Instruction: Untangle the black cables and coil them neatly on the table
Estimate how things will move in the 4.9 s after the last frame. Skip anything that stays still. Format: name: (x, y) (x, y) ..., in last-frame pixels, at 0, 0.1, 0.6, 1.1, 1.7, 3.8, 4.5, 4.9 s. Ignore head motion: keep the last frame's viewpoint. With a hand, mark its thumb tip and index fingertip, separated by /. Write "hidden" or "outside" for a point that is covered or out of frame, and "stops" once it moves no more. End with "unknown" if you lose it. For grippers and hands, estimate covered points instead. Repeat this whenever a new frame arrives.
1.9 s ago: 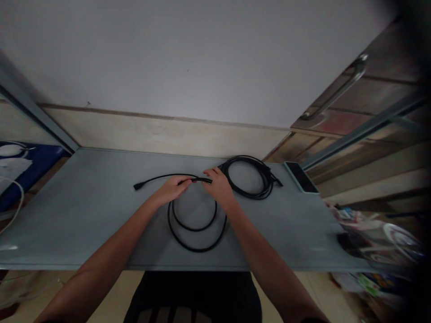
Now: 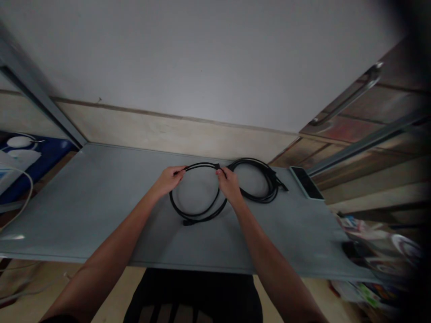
black cable: (198, 193) (198, 194) (199, 193) (197, 206) (199, 194) (199, 188) (194, 197) (198, 190)
left hand: (186, 171)/(189, 167) (186, 172)/(189, 170) (190, 176)/(193, 177) (191, 181)/(197, 181) (181, 185)/(171, 176) (188, 174)/(189, 172) (184, 175)/(187, 170) (187, 174)/(181, 178)
right hand: (219, 168)/(213, 172) (215, 171)/(211, 172) (218, 169)/(214, 170) (205, 180)/(201, 178) (217, 172)/(214, 173) unknown

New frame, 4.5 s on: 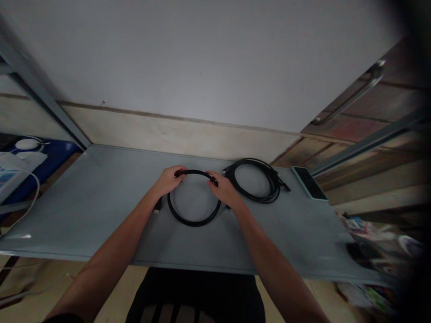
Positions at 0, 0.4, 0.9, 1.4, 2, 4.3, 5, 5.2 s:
black cable: (195, 197) (199, 190) (193, 186) (188, 192) (188, 191) (159, 168) stops
black cable: (256, 180) (256, 180) (256, 180) (256, 180) (256, 180) hidden (263, 175) (246, 190)
left hand: (185, 176)/(188, 171) (188, 175)/(183, 179) (176, 171)/(178, 167) (172, 180)/(171, 173) (173, 211)/(161, 184) (214, 186)/(218, 183) (213, 175)/(217, 174) (204, 162)/(218, 168)
right hand: (209, 181)/(205, 173) (216, 173)/(214, 162) (211, 179)/(208, 167) (212, 200)/(214, 185) (201, 213)/(211, 193) unknown

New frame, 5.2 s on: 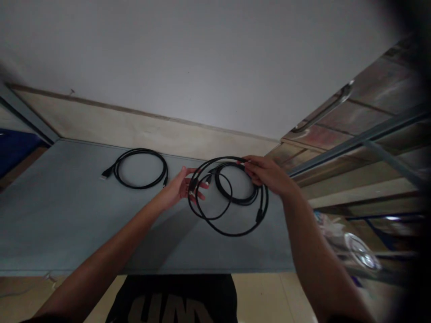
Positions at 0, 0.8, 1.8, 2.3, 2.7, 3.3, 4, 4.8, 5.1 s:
black cable: (227, 196) (198, 196) (210, 216) (208, 204) (207, 206) (207, 209) (198, 201) (200, 202) (197, 211)
left hand: (187, 168)/(201, 172) (176, 177)/(181, 169) (169, 217)/(177, 218) (175, 188)/(181, 186) (180, 190)/(183, 192) (181, 186)/(181, 186) (171, 174)/(173, 171) (165, 171)/(165, 172) (172, 181)/(175, 180)
right hand: (243, 165)/(238, 165) (216, 175)/(213, 169) (224, 202)/(218, 201) (222, 187)/(217, 183) (224, 188)/(214, 178) (214, 195)/(208, 193) (215, 182)/(210, 176) (216, 178)/(212, 172) (207, 193)/(198, 188)

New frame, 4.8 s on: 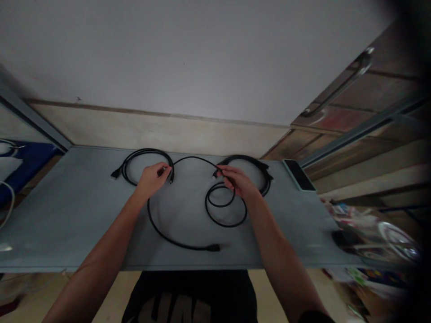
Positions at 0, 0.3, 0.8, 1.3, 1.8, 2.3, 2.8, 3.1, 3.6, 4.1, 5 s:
black cable: (209, 197) (206, 207) (207, 199) (202, 207) (198, 198) (199, 194) (200, 197) (204, 196) (203, 202) (204, 208) (197, 203)
left hand: (171, 168)/(170, 169) (178, 178)/(181, 176) (178, 175)/(179, 176) (184, 182)/(188, 180) (171, 165)/(174, 162) unknown
right hand: (223, 172)/(218, 166) (215, 187)/(205, 183) (224, 171)/(222, 170) (212, 187)/(205, 181) (235, 180)/(231, 177) (232, 171)/(229, 180) (243, 181)/(242, 173) (259, 200)/(270, 181) (239, 185)/(235, 191) (245, 198)/(237, 197) (245, 186)/(238, 176)

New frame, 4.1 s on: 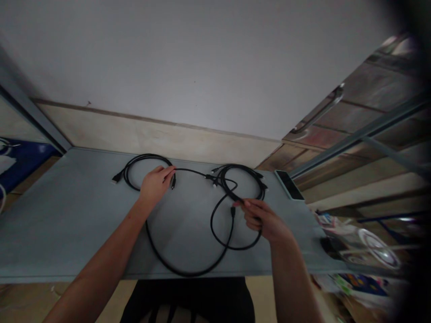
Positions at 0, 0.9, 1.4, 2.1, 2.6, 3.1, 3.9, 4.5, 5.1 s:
black cable: (207, 214) (199, 209) (199, 208) (198, 208) (200, 218) (196, 213) (197, 215) (199, 219) (192, 221)
left hand: (174, 172)/(175, 167) (164, 166)/(166, 164) (164, 166)/(162, 167) (154, 164)/(154, 160) (164, 171)/(168, 173) (159, 172)/(161, 168) (164, 173)/(164, 173) (170, 178)/(174, 175) (153, 170)/(154, 162)
right hand: (246, 204)/(238, 204) (244, 193)/(237, 184) (239, 191)/(230, 187) (246, 183)/(242, 179) (249, 188)/(242, 182) (245, 184)/(241, 179) (246, 187)/(240, 181) (248, 203)/(234, 191) (245, 208)/(234, 206)

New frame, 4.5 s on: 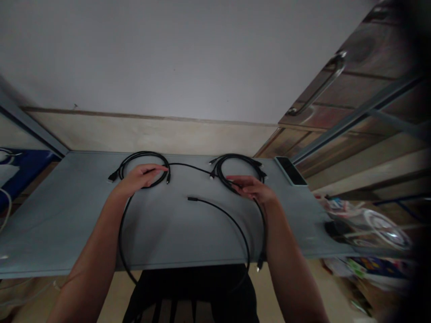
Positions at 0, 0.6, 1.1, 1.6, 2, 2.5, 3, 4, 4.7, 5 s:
black cable: (193, 211) (186, 214) (175, 211) (161, 217) (165, 216) (176, 217) (193, 209) (194, 202) (195, 206) (196, 201)
left hand: (160, 172)/(164, 170) (143, 167)/(145, 158) (109, 166)/(111, 151) (86, 232)/(98, 222) (114, 207)/(113, 200) (140, 218)/(133, 216) (154, 165)/(145, 172) (150, 174)/(152, 177) (155, 167)/(156, 165) (145, 165)/(146, 165)
right hand: (242, 191)/(228, 181) (240, 197)/(229, 196) (240, 197)/(233, 195) (229, 202)/(218, 196) (206, 203)/(208, 204) (210, 229)/(205, 227) (247, 161)/(242, 159) (256, 167)/(257, 168) (246, 186)/(239, 184) (256, 172)/(250, 159)

